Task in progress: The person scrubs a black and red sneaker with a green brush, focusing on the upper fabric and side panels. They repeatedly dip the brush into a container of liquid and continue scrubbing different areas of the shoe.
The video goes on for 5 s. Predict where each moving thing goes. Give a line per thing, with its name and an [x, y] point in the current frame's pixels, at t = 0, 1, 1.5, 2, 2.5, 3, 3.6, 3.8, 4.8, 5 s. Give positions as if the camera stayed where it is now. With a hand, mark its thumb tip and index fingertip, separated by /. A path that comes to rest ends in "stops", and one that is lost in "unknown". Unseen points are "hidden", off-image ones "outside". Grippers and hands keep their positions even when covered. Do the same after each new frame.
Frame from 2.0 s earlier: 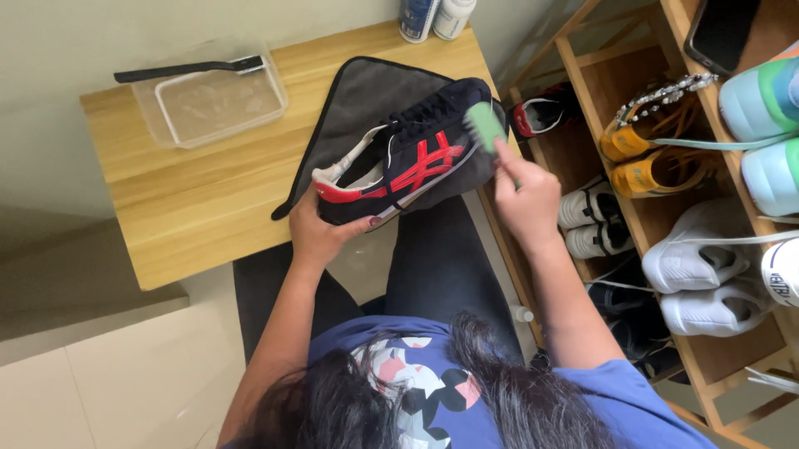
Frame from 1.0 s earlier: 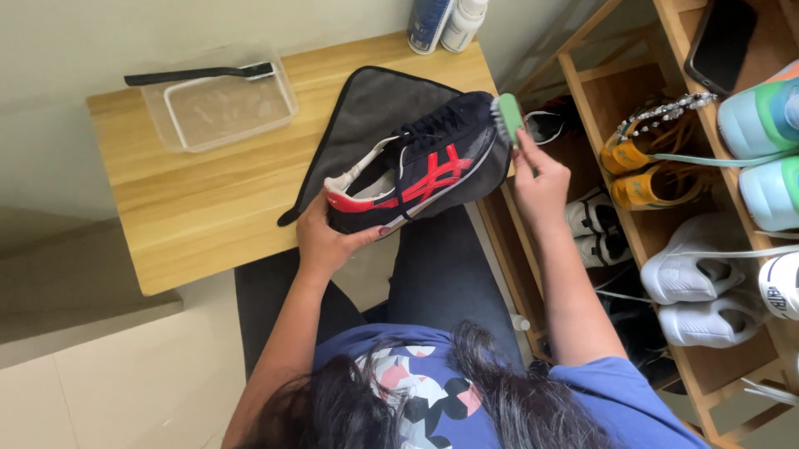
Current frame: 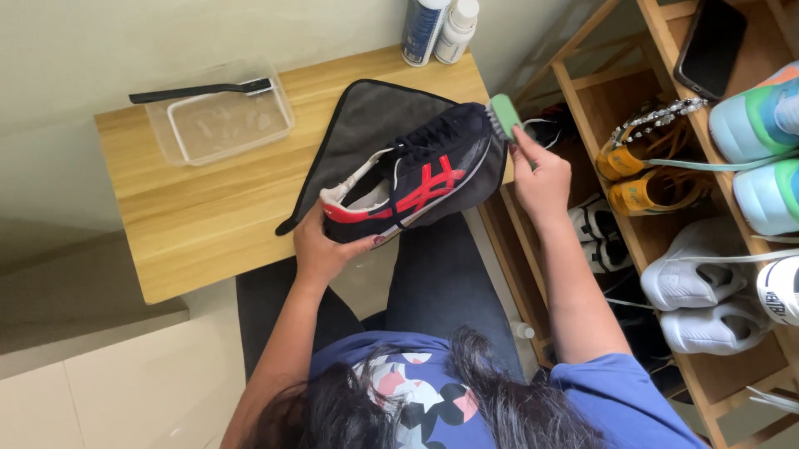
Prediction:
green scrub brush: [509, 126] [508, 122] [495, 130] [491, 149] [518, 152] [459, 191] [457, 198] [487, 172] [438, 209] [436, 213]
left hand: [381, 239]/[339, 193] [381, 240]/[342, 196] [382, 241]/[341, 194] [383, 241]/[341, 195] [384, 243]/[342, 196] [384, 244]/[344, 200] [385, 246]/[347, 206] stops
right hand: [514, 149]/[514, 127] [512, 147]/[513, 123] [501, 152]/[502, 129] [504, 175]/[499, 156] [524, 179]/[522, 156] [471, 219]/[464, 196] [467, 224]/[460, 203] [495, 204]/[486, 184] [457, 238]/[443, 215] [454, 243]/[436, 219]

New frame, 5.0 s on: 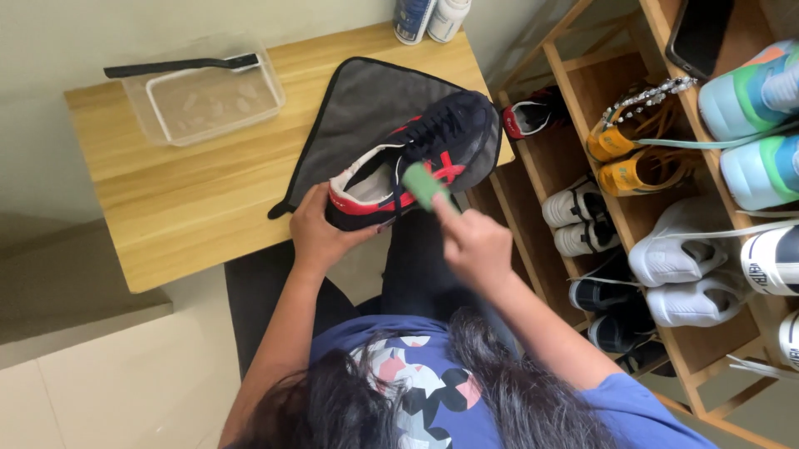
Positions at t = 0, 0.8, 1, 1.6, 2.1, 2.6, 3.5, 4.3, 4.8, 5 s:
green scrub brush: [432, 193] [496, 127] [506, 121] [496, 116] [497, 113] [505, 126] [508, 155] [464, 182] [491, 159] [518, 137]
right hand: [450, 223]/[432, 200] [501, 155]/[498, 132] [507, 148]/[509, 127] [499, 142]/[498, 120] [500, 139]/[500, 115] [509, 148]/[513, 127] [508, 177]/[514, 159] [471, 198]/[472, 180] [497, 179]/[501, 162] [526, 158]/[528, 139]

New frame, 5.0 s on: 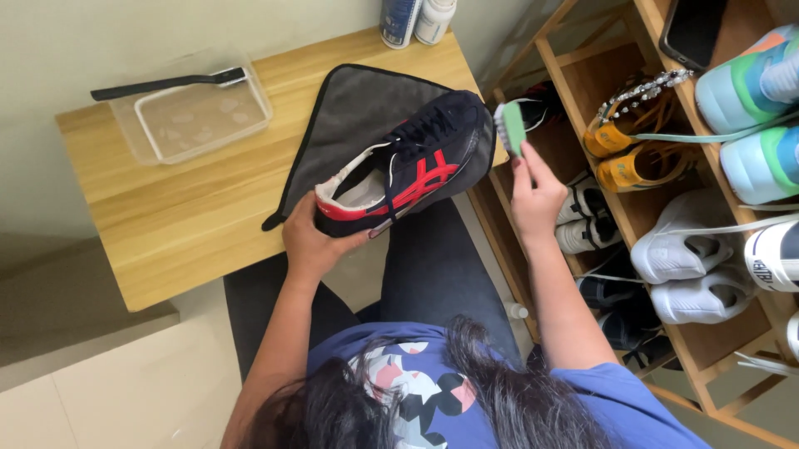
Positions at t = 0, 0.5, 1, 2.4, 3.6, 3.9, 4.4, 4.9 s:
green scrub brush: [513, 137] [461, 162] [451, 177] [483, 123] [502, 106] [494, 105] [500, 110] [539, 104]
left hand: [376, 236]/[334, 199] [376, 234]/[332, 196] [377, 238]/[336, 197] [377, 240]/[341, 200] [377, 241]/[342, 198] [376, 240]/[341, 199] [377, 241]/[341, 190] [379, 220]/[379, 213]
right hand: [522, 159]/[523, 140] [477, 175]/[474, 182] [470, 182]/[467, 193] [504, 151]/[500, 131] [511, 136]/[512, 116] [505, 135]/[505, 114] [511, 139]/[510, 117] [544, 138]/[549, 115]

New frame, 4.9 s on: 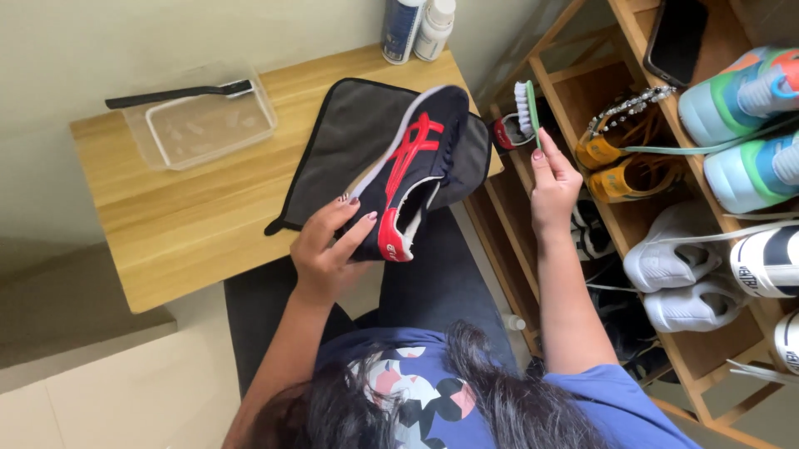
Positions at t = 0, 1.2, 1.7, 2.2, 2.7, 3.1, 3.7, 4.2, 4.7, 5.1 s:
black and red sneaker: [406, 171] [385, 182] [382, 180] [375, 188] [372, 183] [365, 181] [363, 182] [366, 181] [384, 186] [388, 188]
green scrub brush: [531, 118] [455, 128] [422, 161] [332, 145] [180, 138] [212, 141] [274, 109] [276, 99] [436, 157] [462, 135]
left hand: [378, 226]/[378, 219] [342, 233]/[343, 233] [340, 231]/[341, 230] [341, 235]/[343, 232] [327, 241]/[339, 233] [323, 232]/[332, 229] [326, 230]/[330, 225] [328, 234]/[334, 227] [345, 235]/[346, 236] [347, 236]/[348, 239]
right hand: [536, 150]/[541, 129] [474, 158]/[465, 142] [448, 190]/[434, 174] [362, 163]/[347, 147] [210, 142]/[204, 140] [242, 139]/[234, 137] [302, 114]/[295, 109] [308, 115]/[301, 107] [457, 187]/[449, 167] [472, 167]/[472, 143]

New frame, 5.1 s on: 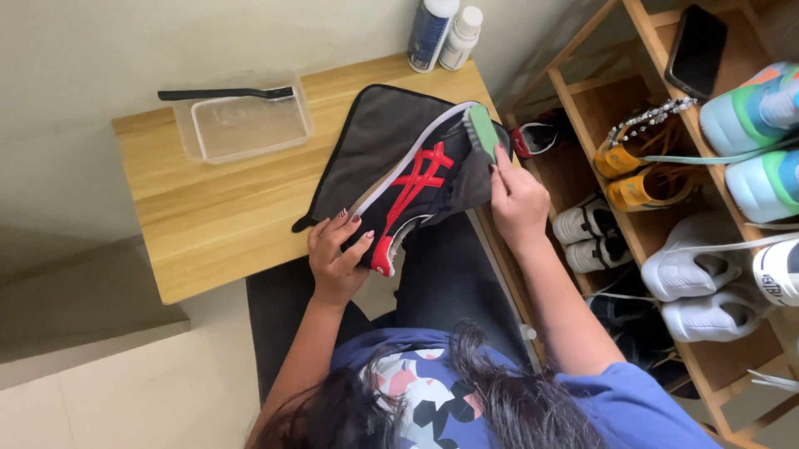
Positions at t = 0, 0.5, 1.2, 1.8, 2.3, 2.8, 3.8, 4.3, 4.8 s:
green scrub brush: [486, 138] [472, 145] [490, 137] [475, 140] [500, 129] [480, 153] [468, 156] [469, 145] [464, 164]
right hand: [494, 170]/[495, 146] [483, 178]/[482, 159] [501, 165]/[500, 141] [489, 171]/[487, 151] [512, 157]/[510, 135] [490, 181]/[490, 159] [479, 182]/[487, 188] [476, 175]/[481, 145] [482, 196]/[492, 195]

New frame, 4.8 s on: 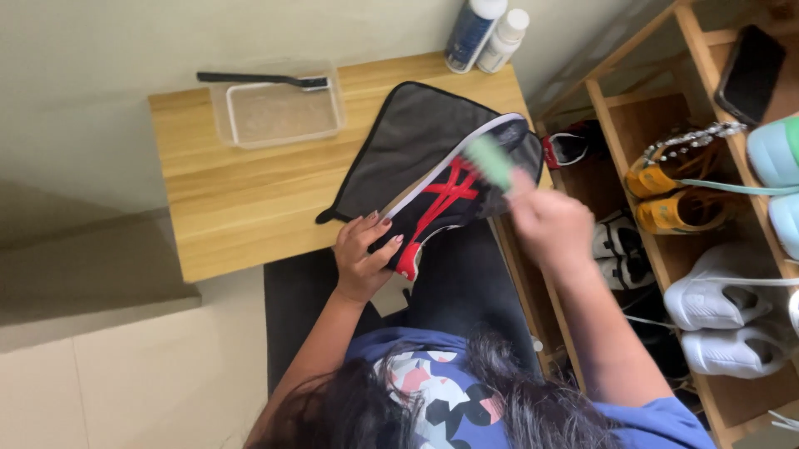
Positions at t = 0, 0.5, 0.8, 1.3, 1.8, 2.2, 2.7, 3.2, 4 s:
black and red sneaker: [447, 195] [447, 197] [448, 194] [451, 191] [449, 191] [443, 185] [437, 178] [444, 181] [442, 182]
green scrub brush: [496, 170] [488, 182] [495, 175] [432, 231] [499, 179] [469, 201] [479, 186] [445, 205] [477, 183]
left hand: [401, 239]/[402, 242] [396, 239]/[404, 240] [400, 237]/[403, 241] [398, 237]/[401, 241] [400, 235]/[401, 239] [397, 229]/[397, 233] stops
right hand: [511, 204]/[521, 203] [498, 210]/[503, 203] [507, 204]/[510, 184] [454, 260]/[444, 235] [512, 208]/[513, 189] [485, 229]/[484, 204] [493, 212]/[492, 188] [466, 227]/[461, 208] [490, 210]/[491, 198]

